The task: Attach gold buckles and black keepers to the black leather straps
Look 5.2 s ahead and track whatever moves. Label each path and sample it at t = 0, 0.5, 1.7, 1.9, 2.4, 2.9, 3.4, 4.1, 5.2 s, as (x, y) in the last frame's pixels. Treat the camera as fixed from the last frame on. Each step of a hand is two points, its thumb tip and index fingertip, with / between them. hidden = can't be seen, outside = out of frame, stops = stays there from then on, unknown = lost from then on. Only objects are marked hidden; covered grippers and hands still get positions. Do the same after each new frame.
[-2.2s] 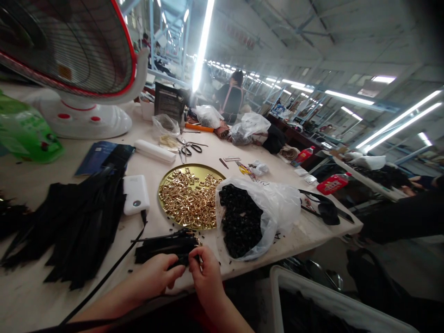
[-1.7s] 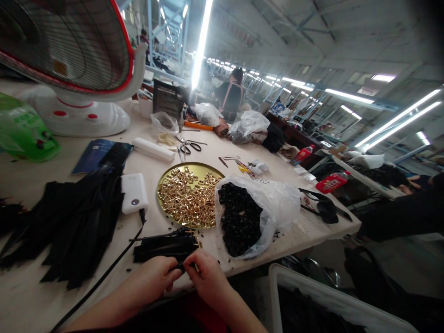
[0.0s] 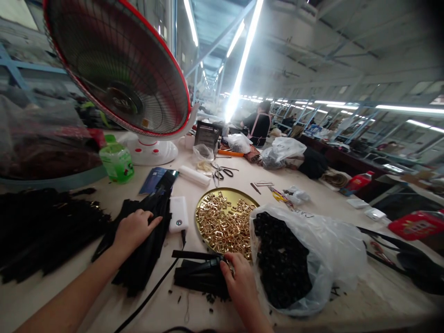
black leather strap: (150, 220) (203, 231) (221, 277) (220, 278) (221, 282) (217, 280) (207, 260) (210, 256) (213, 276)
gold buckle: hidden hidden hidden hidden hidden hidden (248, 235) (225, 253) (222, 269)
left hand: (163, 217)/(155, 219) (194, 241)/(192, 242) (224, 282)/(225, 287) (223, 284)/(224, 290) (222, 285)/(219, 300) (217, 288)/(217, 295) (212, 264)/(210, 266) (226, 261)/(221, 263) (217, 279)/(219, 283)
right hand: (226, 262)/(224, 258) (245, 257)/(243, 249) (239, 273)/(235, 263) (239, 272)/(232, 263) (225, 288)/(222, 276) (221, 283)/(218, 279) (248, 243)/(247, 238) (229, 253)/(230, 255) (226, 270)/(225, 270)

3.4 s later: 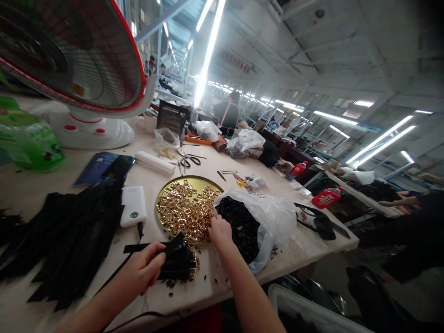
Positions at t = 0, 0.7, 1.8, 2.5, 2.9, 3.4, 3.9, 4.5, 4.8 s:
black leather strap: (164, 251) (166, 247) (169, 265) (172, 265) (175, 264) (179, 260) (179, 262) (178, 271) (178, 265)
gold buckle: (210, 220) (184, 241) (179, 257) (179, 263) (178, 263) (177, 267) (177, 270) (176, 274) hidden
left hand: (168, 254)/(167, 256) (183, 248)/(179, 251) (174, 268)/(176, 271) (182, 268)/(173, 281) (181, 268)/(173, 283) (180, 264)/(174, 280) (180, 266)/(175, 283) (179, 279)/(169, 292) (181, 272)/(166, 283)
right hand: (210, 228)/(209, 224) (188, 240)/(189, 241) (182, 257)/(183, 257) (184, 257)/(182, 261) (181, 264)/(182, 263) (181, 263)/(184, 261) (185, 260)/(182, 262) (180, 271)/(179, 268) (183, 270)/(180, 274)

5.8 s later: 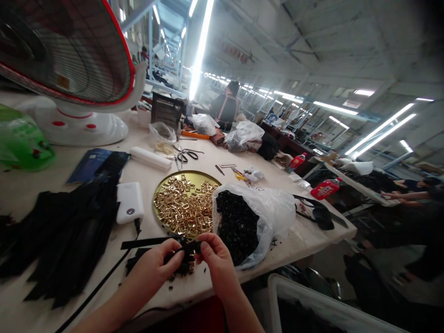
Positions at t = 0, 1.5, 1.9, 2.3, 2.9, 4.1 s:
black leather strap: (180, 251) (175, 261) (177, 261) (176, 274) (171, 273) (173, 278)
gold buckle: hidden (171, 265) (174, 265) (180, 271) (192, 258) hidden
small black keeper loop: (198, 246) (185, 256) (189, 256) hidden hidden hidden
left hand: (186, 253)/(183, 261) (176, 269)/(180, 263) (177, 265)/(172, 269) (175, 271)/(173, 277) (172, 281)/(172, 277) (168, 287)/(179, 274)
right hand: (203, 243)/(200, 241) (186, 255)/(186, 255) (195, 251)/(184, 257) (184, 271)/(177, 275) (184, 260)/(193, 270) (184, 277)/(181, 277)

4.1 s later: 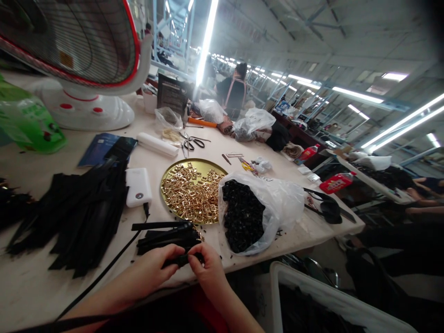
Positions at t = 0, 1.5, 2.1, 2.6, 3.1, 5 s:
left hand: (176, 267)/(186, 256) (181, 266)/(187, 264) (180, 264)/(187, 257) (179, 268)/(183, 267) (179, 259)/(188, 245) unknown

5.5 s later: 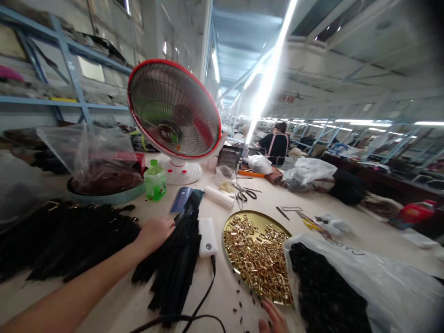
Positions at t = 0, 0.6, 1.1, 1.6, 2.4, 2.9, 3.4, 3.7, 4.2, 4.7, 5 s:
black leather strap: hidden (230, 250) (262, 308) (260, 285) (269, 292) (275, 291) (268, 305) (269, 302) (268, 310) (261, 303) (257, 311)
small black keeper loop: hidden hidden hidden (306, 282) (309, 289) (294, 291) (286, 303) (279, 301) (283, 308) (295, 329) (290, 330)

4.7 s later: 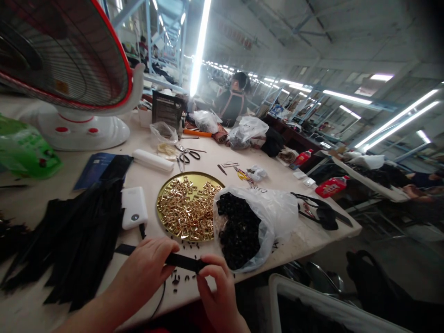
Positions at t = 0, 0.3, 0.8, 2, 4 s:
black leather strap: (175, 259) (172, 266) (169, 274) (187, 287) (172, 278)
small black keeper loop: (201, 266) (198, 268) (199, 269) (210, 254) hidden
left hand: (170, 260)/(176, 255) (172, 268)/(175, 259) (172, 281)/(175, 262) (185, 299)/(187, 306) (177, 279)/(177, 287)
right hand: (203, 278)/(199, 278) (202, 281)/(200, 277) (202, 281)/(201, 280) (214, 261)/(216, 254) (206, 220)/(202, 221)

